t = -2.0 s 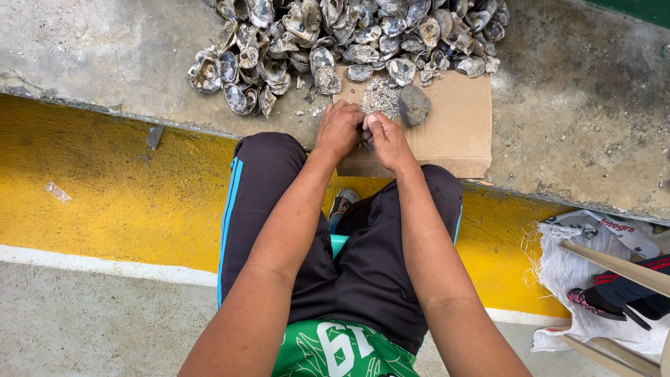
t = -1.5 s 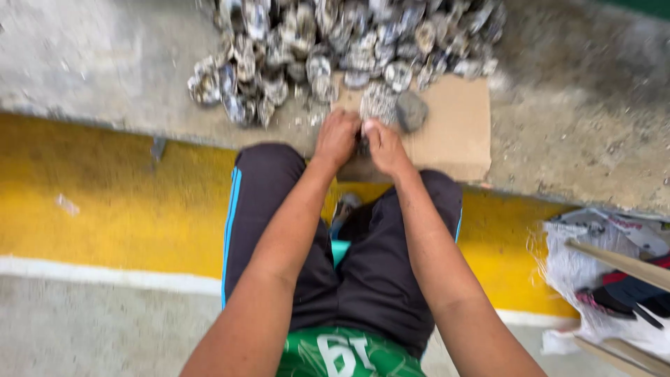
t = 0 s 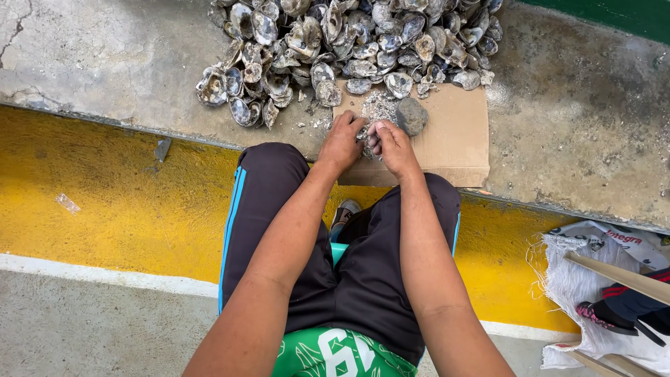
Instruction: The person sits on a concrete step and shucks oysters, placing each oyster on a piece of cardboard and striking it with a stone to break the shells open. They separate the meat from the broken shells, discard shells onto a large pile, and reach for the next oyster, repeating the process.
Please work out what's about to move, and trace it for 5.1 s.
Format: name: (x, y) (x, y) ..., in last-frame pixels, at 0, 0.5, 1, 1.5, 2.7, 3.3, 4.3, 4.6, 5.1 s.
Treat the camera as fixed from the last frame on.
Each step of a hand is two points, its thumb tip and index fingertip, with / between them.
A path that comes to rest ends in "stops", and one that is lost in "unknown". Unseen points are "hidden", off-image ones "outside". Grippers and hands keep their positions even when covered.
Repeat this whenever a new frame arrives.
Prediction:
left hand: (359, 146)/(367, 120) (361, 147)/(367, 119) (363, 147)/(366, 118) (363, 146)/(365, 124) (356, 140)/(363, 135) stops
right hand: (379, 123)/(369, 133) (392, 117)/(378, 126) (386, 121)/(374, 131) (380, 123)/(369, 135) (374, 130)/(365, 138) (372, 131)/(365, 142) (402, 115)/(392, 118) (398, 116)/(388, 122) (395, 114)/(386, 121)

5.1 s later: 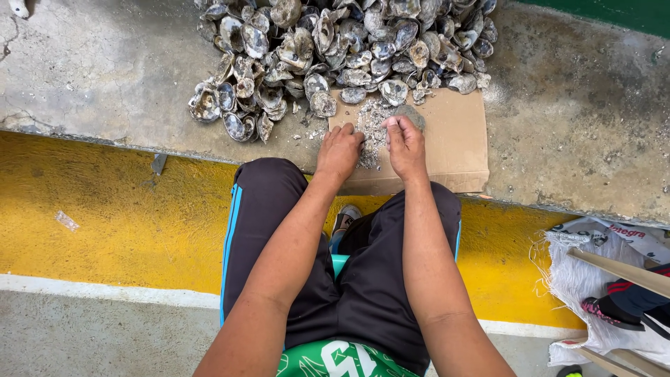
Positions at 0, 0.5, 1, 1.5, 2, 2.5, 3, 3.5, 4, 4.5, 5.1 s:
rounded gray stone: (409, 119) (409, 119) (409, 119) (404, 120) (398, 121) (374, 141) (376, 137) (389, 131) (397, 129) (393, 129) (386, 130)
right hand: (391, 120)/(383, 127) (389, 120)/(381, 127) (384, 122)/(378, 130) (380, 130)/(412, 104) (387, 125)/(409, 109) (363, 154)/(377, 123) (366, 146)/(383, 117) (375, 139)/(398, 111) (380, 136)/(406, 110) (374, 140)/(398, 112) (372, 139)/(395, 112)

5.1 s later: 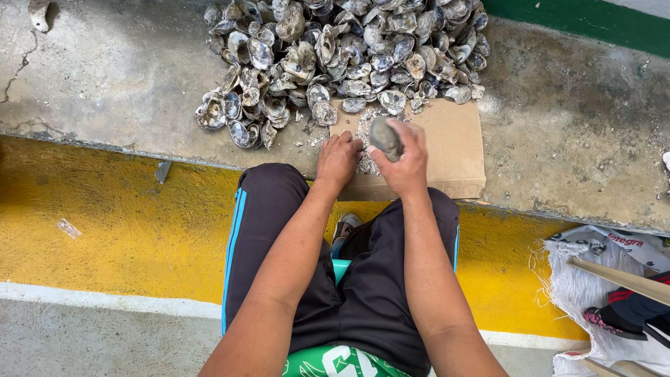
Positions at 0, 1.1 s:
rounded gray stone: (385, 137) (400, 132)
small gray oyster: (360, 154) (347, 142)
left hand: (358, 156)/(359, 152) (355, 140)/(350, 147)
right hand: (372, 146)/(393, 121) (388, 138)/(408, 121)

